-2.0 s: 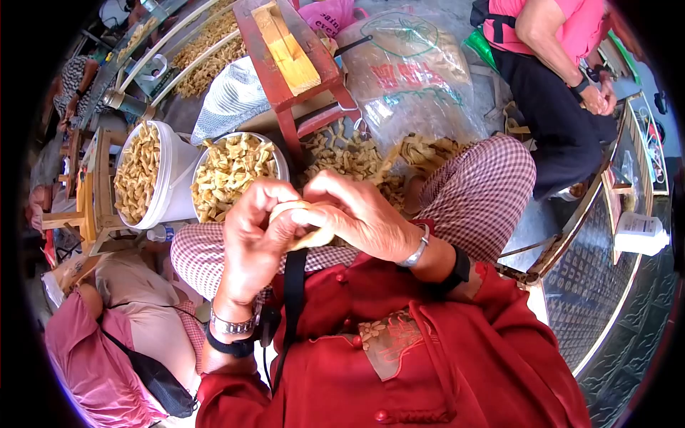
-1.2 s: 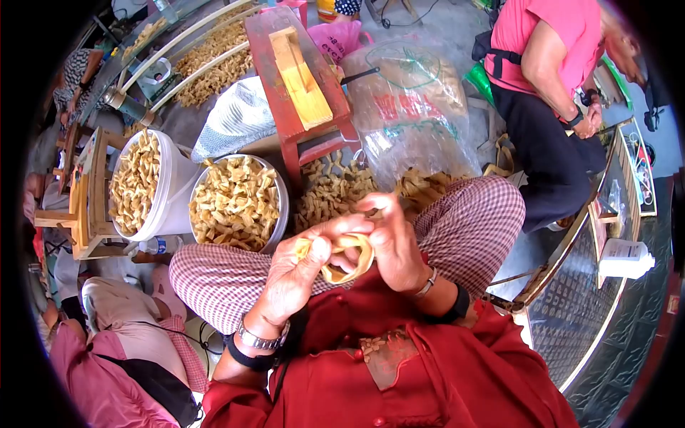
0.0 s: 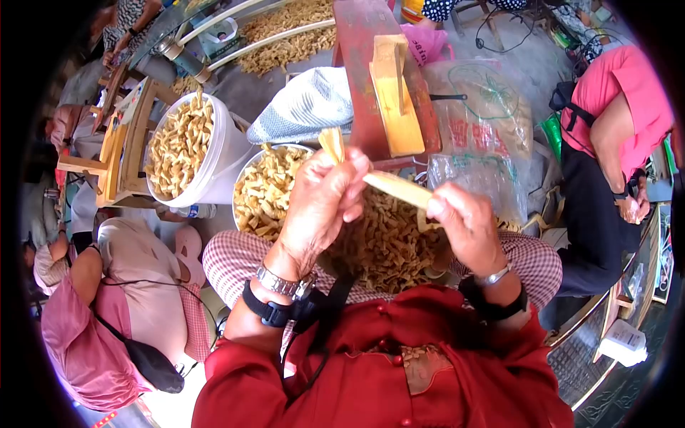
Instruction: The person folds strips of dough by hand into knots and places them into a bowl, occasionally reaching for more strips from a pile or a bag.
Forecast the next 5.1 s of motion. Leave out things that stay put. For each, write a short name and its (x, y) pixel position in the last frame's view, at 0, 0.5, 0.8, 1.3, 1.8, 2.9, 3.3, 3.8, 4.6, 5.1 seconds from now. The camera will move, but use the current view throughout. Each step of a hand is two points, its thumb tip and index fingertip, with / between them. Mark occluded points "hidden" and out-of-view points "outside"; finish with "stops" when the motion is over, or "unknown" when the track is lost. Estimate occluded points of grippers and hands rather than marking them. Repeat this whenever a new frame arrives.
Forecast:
pale yellow dough strip: (387, 184) (409, 95) (434, 167) (357, 296) (392, 251) (409, 279) (416, 253) (398, 241) (418, 98) (417, 194)
left hand: (358, 158)/(361, 159) (373, 79)/(373, 82) (384, 175)/(374, 181) (400, 226)/(406, 234) (386, 256)/(389, 250) (407, 252)/(438, 261) (353, 216)/(404, 231) (382, 223)/(383, 226) (381, 74)/(385, 82) (378, 200)/(378, 210)
right hand: (434, 200)/(436, 207) (433, 100)/(435, 100) (448, 174)/(443, 174) (364, 312)/(371, 304) (408, 241)/(398, 250) (437, 247)/(431, 239) (460, 254)/(462, 258) (424, 259)/(421, 263) (445, 103)/(443, 108) (438, 212)/(426, 213)

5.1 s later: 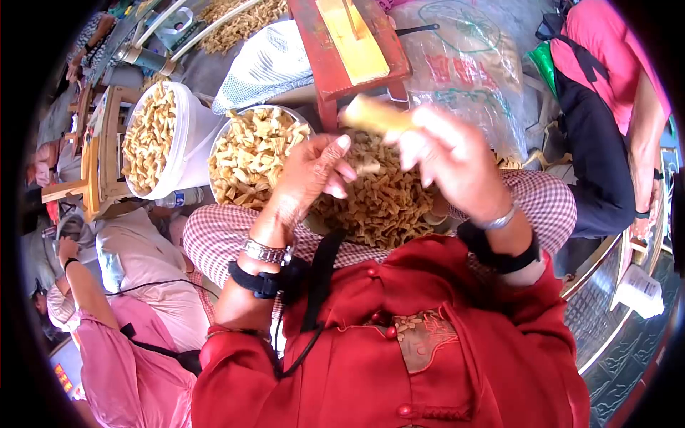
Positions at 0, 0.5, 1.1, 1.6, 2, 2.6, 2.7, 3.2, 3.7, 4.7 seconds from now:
pale yellow dough strip: (377, 116) (363, 194) (372, 229) (407, 240) (385, 236) (383, 226) (388, 213) (361, 204) (346, 90) (375, 134)
left hand: (346, 139)/(350, 152) (365, 174)/(373, 167) (353, 201)/(362, 200) (390, 296)/(419, 233) (374, 247)/(403, 223) (310, 220)/(376, 243) (304, 196)/(376, 210) (371, 196)/(374, 197) (297, 83)/(308, 76) (348, 152)/(347, 146)
right hand: (407, 133)/(394, 138) (381, 225)/(370, 232) (372, 202)/(380, 204) (433, 207)/(414, 168) (416, 208)/(406, 173) (473, 216)/(478, 217) (464, 205)/(464, 207) (382, 226)/(377, 206) (420, 104)/(435, 120) (402, 144)/(390, 142)

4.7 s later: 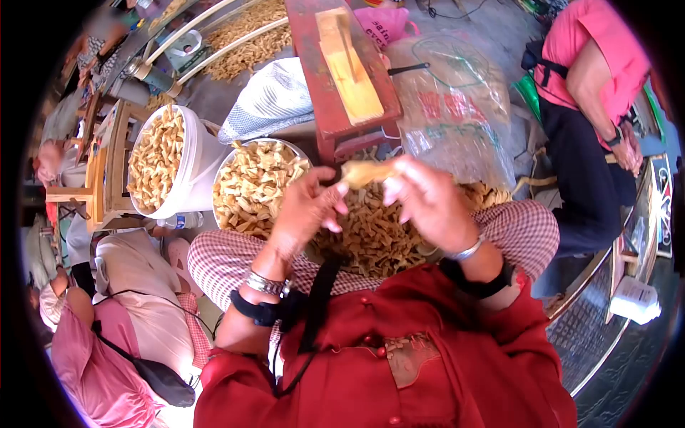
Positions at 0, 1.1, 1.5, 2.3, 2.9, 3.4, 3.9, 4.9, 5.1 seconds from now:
pale yellow dough strip: (369, 171) (336, 241) (350, 277) (361, 278) (364, 283) (348, 233) (341, 230) (358, 285) (370, 276)
left hand: (345, 186)/(345, 181) (341, 269)/(335, 261) (341, 284)/(324, 274) (353, 281)/(375, 275) (351, 269)/(377, 289) (294, 223)/(333, 227) (324, 220)/(338, 224) (326, 244)/(355, 231) (351, 248)/(366, 282)
right hand: (393, 179)/(382, 177) (349, 241)/(347, 241) (354, 257)/(356, 243) (380, 256)/(374, 230) (413, 269)/(397, 228) (410, 245)/(408, 239) (377, 249)/(378, 228) (372, 283)/(375, 279) (374, 284)/(374, 276)

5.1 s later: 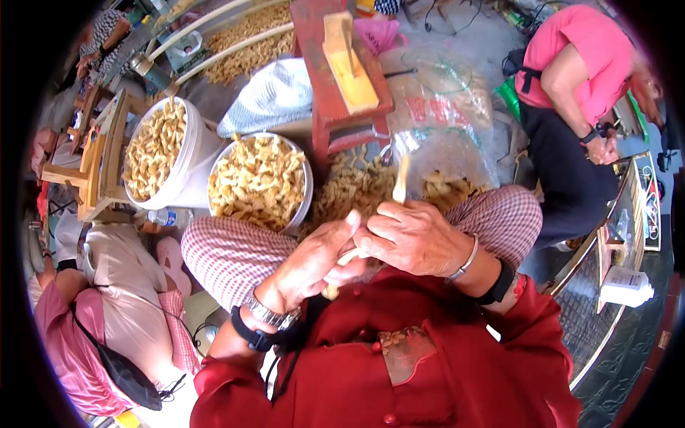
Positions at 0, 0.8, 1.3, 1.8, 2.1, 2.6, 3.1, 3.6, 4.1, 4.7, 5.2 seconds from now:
pale yellow dough strip: (369, 241) (372, 218) (364, 213) (366, 201) (376, 200) (374, 218) (373, 228) (373, 233) (390, 226) (402, 216) (399, 220)
left hand: (352, 213)/(365, 250) (375, 222)/(388, 214) (349, 187)/(356, 182) (363, 203)/(370, 194) (371, 211)/(380, 200) (373, 213)/(376, 204) (380, 215)/(372, 216) (382, 220)/(378, 228) (375, 249)/(386, 229) (367, 235)/(363, 200) (370, 238)/(375, 230)
right hand: (374, 249)/(374, 240) (373, 209)/(355, 174) (354, 240)/(368, 213) (372, 216)/(377, 207) (383, 219)/(383, 206) (391, 215)/(384, 210) (396, 213)/(381, 217) (391, 229)/(382, 229) (415, 200)/(408, 202) (374, 225)/(371, 228) (402, 213)/(401, 213)

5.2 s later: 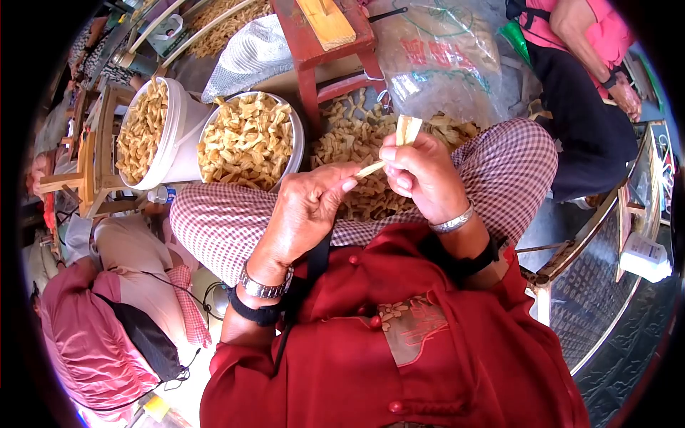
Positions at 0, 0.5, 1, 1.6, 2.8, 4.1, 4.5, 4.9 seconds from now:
pale yellow dough strip: (385, 158) (336, 7) outside outside outside (310, 65) (342, 96) (346, 106)
left hand: (352, 182)/(359, 173) (302, 12)/(294, 23) outside outside/(290, 3) outside (324, 43)/(317, 63) (360, 81)/(341, 94) (358, 96)/(337, 98)
right hand: (388, 150)/(388, 151) outside outside outside outside (433, 72)/(433, 82) (443, 128)/(441, 123) (447, 127)/(451, 122)

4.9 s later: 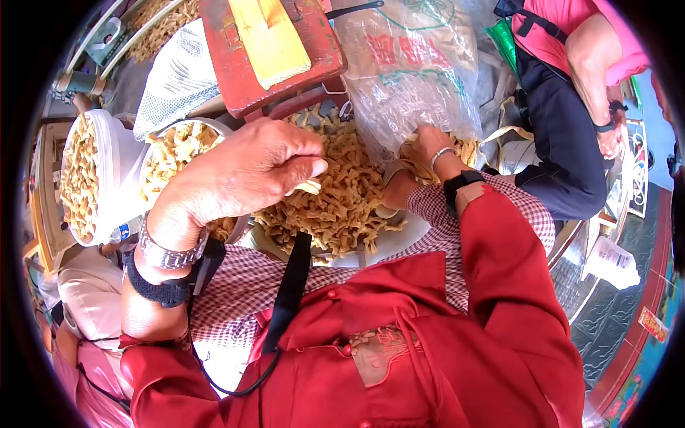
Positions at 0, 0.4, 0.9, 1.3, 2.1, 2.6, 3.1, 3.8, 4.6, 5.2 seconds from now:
long pale yellow dough strip: hidden (390, 164) (364, 188) (377, 180) (396, 235) (350, 241) (411, 211) (453, 168) (378, 202) (304, 241)
left hand: (322, 169)/(294, 173) (327, 188)/(314, 185) (354, 187)/(355, 186) (368, 204)/(373, 209) (346, 317)/(353, 317) (376, 212)/(362, 216) (367, 234)/(395, 226) (333, 175)/(345, 171) (345, 144)/(351, 159) (259, 221)/(232, 211)
right hand: (416, 142)/(421, 134) (389, 206)/(393, 198) (323, 253)/(316, 232) (426, 166)/(401, 168) (444, 174)/(431, 176) (312, 300)/(306, 295) (450, 176)/(401, 162) (593, 153)/(582, 142) (424, 187)/(386, 176) (328, 145)/(321, 145)

